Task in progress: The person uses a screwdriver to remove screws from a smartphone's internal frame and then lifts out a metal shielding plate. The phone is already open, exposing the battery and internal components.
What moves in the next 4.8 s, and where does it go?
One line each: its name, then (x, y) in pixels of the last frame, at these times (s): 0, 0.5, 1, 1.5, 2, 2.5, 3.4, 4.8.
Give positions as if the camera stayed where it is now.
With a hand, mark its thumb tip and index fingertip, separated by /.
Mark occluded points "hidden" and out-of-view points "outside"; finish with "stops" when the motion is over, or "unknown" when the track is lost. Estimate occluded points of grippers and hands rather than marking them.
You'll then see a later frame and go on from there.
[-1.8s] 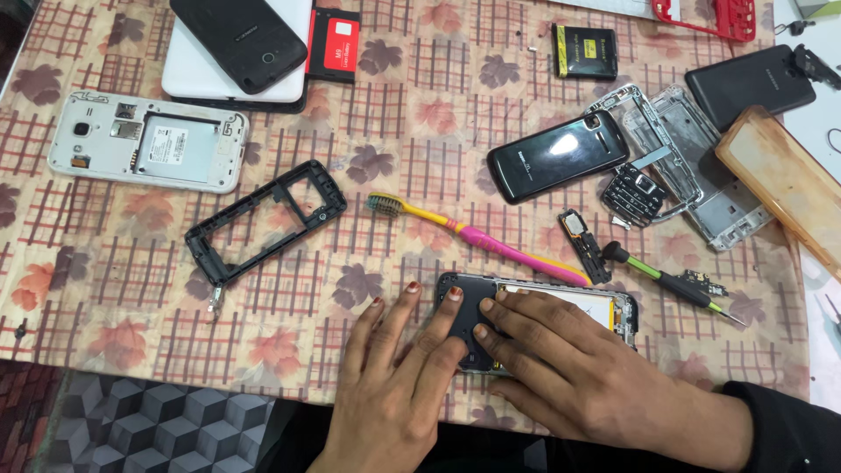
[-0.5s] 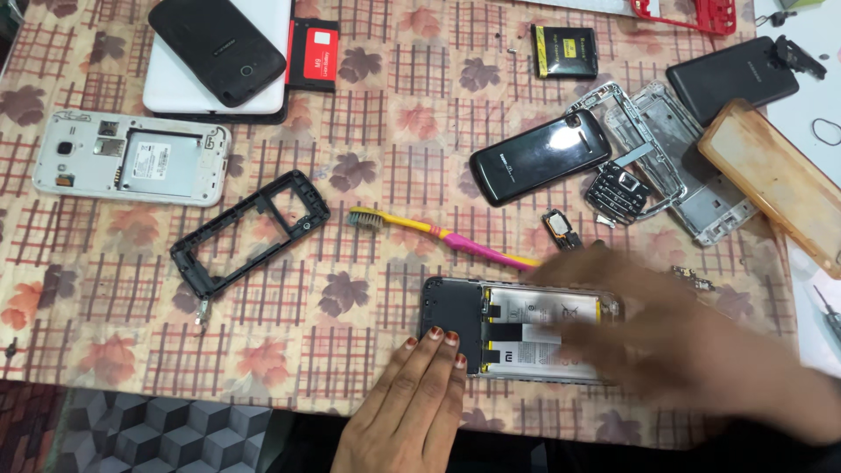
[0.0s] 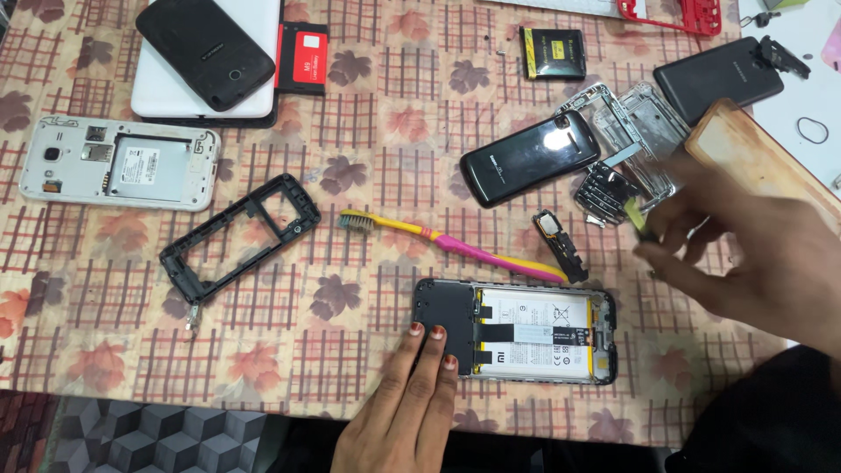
black and green screwdriver: (640, 221) (629, 286) (610, 285) (605, 350) (585, 327) (585, 331) (588, 330) (581, 318)
left hand: (445, 391)/(445, 370) (440, 395)/(445, 374) (446, 394)/(448, 376) (450, 395)/(448, 381) (449, 398)/(450, 379) (450, 398)/(452, 382) (452, 391)/(451, 372) (485, 397)/(461, 340)
right hand: (649, 263)/(631, 176) (625, 321)/(607, 273) (593, 302)/(612, 251) (586, 364)/(595, 320) (576, 368)/(575, 320) (620, 354)/(573, 316) (590, 363)/(569, 317) (573, 328)/(647, 282)

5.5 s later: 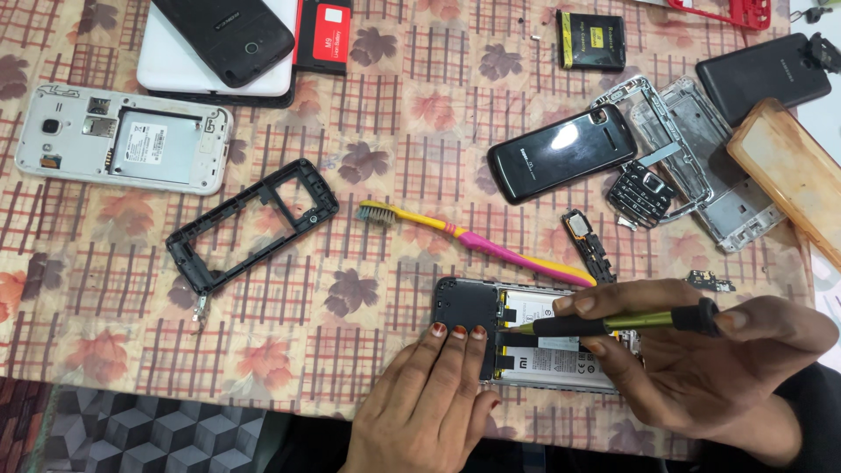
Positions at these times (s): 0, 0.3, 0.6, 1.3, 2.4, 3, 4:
black and green screwdriver: (615, 322) (615, 336) (609, 338) (625, 322) (601, 316) (564, 340) (568, 368)
left hand: (491, 391)/(473, 339) (482, 379)/(470, 339) (473, 373)/(472, 340) (473, 375)/(470, 345) (471, 374)/(466, 341) (472, 376)/(469, 343) (473, 380)/(469, 348)
right hand: (610, 347)/(669, 293) (616, 364)/(697, 328) (597, 372)/(607, 317) (608, 345)/(655, 286) (581, 356)/(594, 299) (538, 364)/(594, 322) (608, 385)/(536, 344)

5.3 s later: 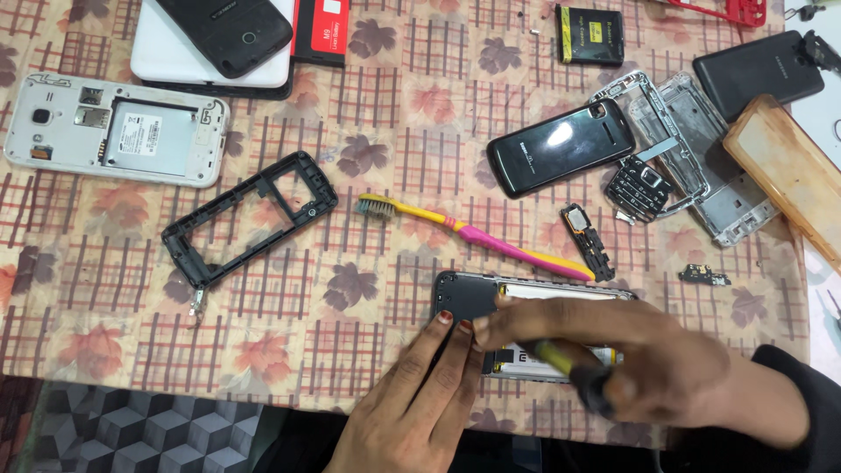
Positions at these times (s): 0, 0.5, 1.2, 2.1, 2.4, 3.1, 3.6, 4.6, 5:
black and green screwdriver: (559, 360) (574, 358) (625, 260) (595, 333) (579, 332) (570, 338) (557, 384) (623, 254) (617, 255)
left hand: (469, 382)/(472, 354) (464, 384)/(469, 355) (456, 387)/(463, 359) (447, 384)/(451, 367) (449, 384)/(450, 364) (449, 383)/(448, 367) (447, 383)/(448, 368) (442, 392)/(445, 372) (451, 385)/(446, 375)
right hand: (579, 379)/(523, 347) (598, 398)/(540, 321) (586, 284)/(695, 242) (598, 368)/(621, 263) (672, 324)/(595, 318) (634, 338)/(538, 325) (627, 427)/(513, 366) (588, 271)/(701, 246) (580, 271)/(677, 239)

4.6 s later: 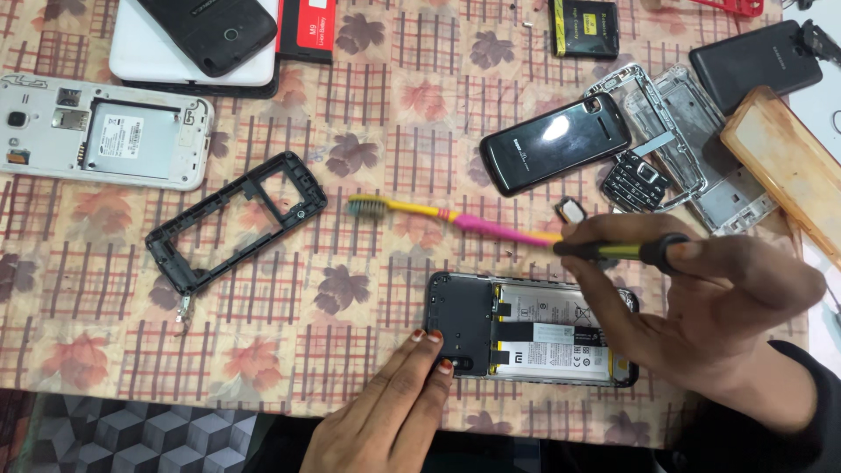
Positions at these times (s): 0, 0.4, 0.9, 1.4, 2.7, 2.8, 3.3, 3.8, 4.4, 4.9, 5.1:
black and green screwdriver: (612, 251) (606, 252) (605, 258) (603, 260) (606, 263) (608, 264) (616, 268) (569, 391) (556, 377) (546, 379) (542, 390)
left hand: (433, 393)/(436, 372) (442, 385)/(438, 375) (438, 388)/(436, 373) (438, 391)/(437, 372) (431, 392)/(436, 374) (431, 389)/(436, 374) (432, 387)/(433, 377) (426, 392)/(424, 382) (432, 388)/(424, 354) (431, 389)/(417, 370) (425, 395)/(418, 373)
right hand: (579, 268)/(690, 242) (570, 268)/(666, 236) (573, 277)/(674, 236) (567, 283)/(665, 241) (568, 283)/(686, 229) (571, 292)/(657, 236) (596, 313)/(611, 255) (653, 396)/(542, 367) (654, 375)/(545, 359) (596, 408)/(535, 364) (631, 403)/(530, 364)

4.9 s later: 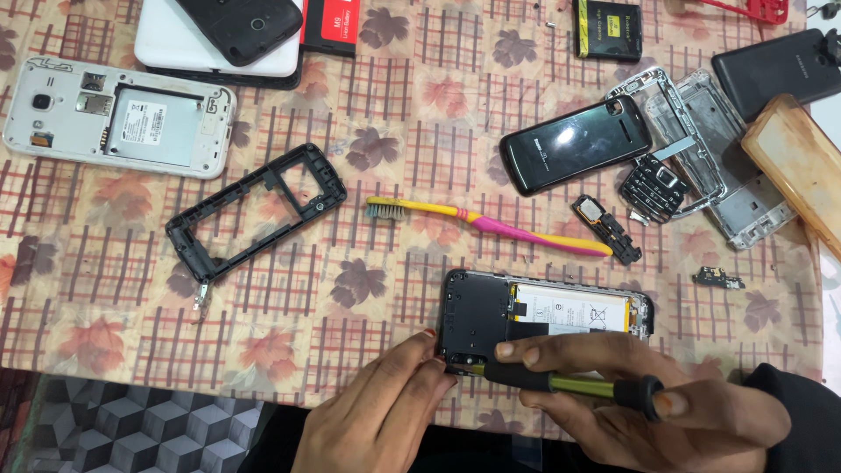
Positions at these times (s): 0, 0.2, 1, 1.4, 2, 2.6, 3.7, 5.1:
black and green screwdriver: (562, 382) (559, 393) (523, 428) (524, 408) (525, 448) (737, 314) (630, 282) (674, 328)
opened smartphone with exposed battery: (545, 328) (546, 330) (545, 331) (545, 331) (544, 333) (543, 333) (471, 315) (438, 338)
small charging port circuit board: (717, 279) (717, 279) (717, 279) (717, 279) (717, 279) hidden hidden (606, 357)
left hand: (444, 387)/(431, 367) (438, 393)/(431, 370) (430, 380)/(426, 371) (445, 376)/(439, 342) (456, 384)/(448, 328) (468, 381)/(448, 331) (441, 384)/(427, 336) (411, 400)/(420, 341)
right hand: (615, 413)/(551, 366) (652, 410)/(545, 366) (579, 461)/(523, 416) (564, 442)/(468, 375) (486, 426)/(473, 386) (674, 336)/(709, 295) (605, 336)/(595, 221) (631, 359)/(602, 335)

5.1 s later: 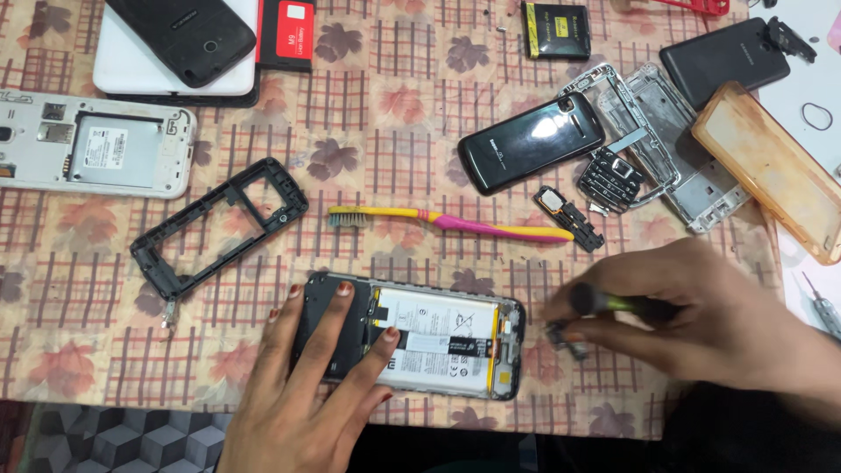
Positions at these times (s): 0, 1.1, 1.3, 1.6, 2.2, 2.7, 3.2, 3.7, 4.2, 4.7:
black and green screwdriver: (623, 305) (548, 303) (548, 298) (547, 301) (546, 312) (546, 308) (545, 311) (547, 308) (552, 282) (551, 295)
small charging port circuit board: (566, 340) (513, 340) (513, 341) (515, 341) (517, 346) (517, 345) (513, 346) stops
left hand: (386, 400)/(391, 340) (515, 410)/(498, 348) (515, 411)/(495, 337) (519, 416)/(495, 331) (517, 417)/(501, 330) (519, 415)/(502, 336) (504, 396)/(489, 333) (510, 408)/(499, 357) (512, 423)/(490, 381) (512, 427)/(485, 377)
right hand: (586, 340)/(558, 318) (531, 338)/(523, 304) (531, 339)/(525, 300) (534, 334)/(527, 306) (527, 357)/(523, 311) (533, 358)/(522, 308) (530, 359)/(522, 305) (528, 336)/(518, 303) (539, 303)/(522, 288) (535, 325)/(517, 290)

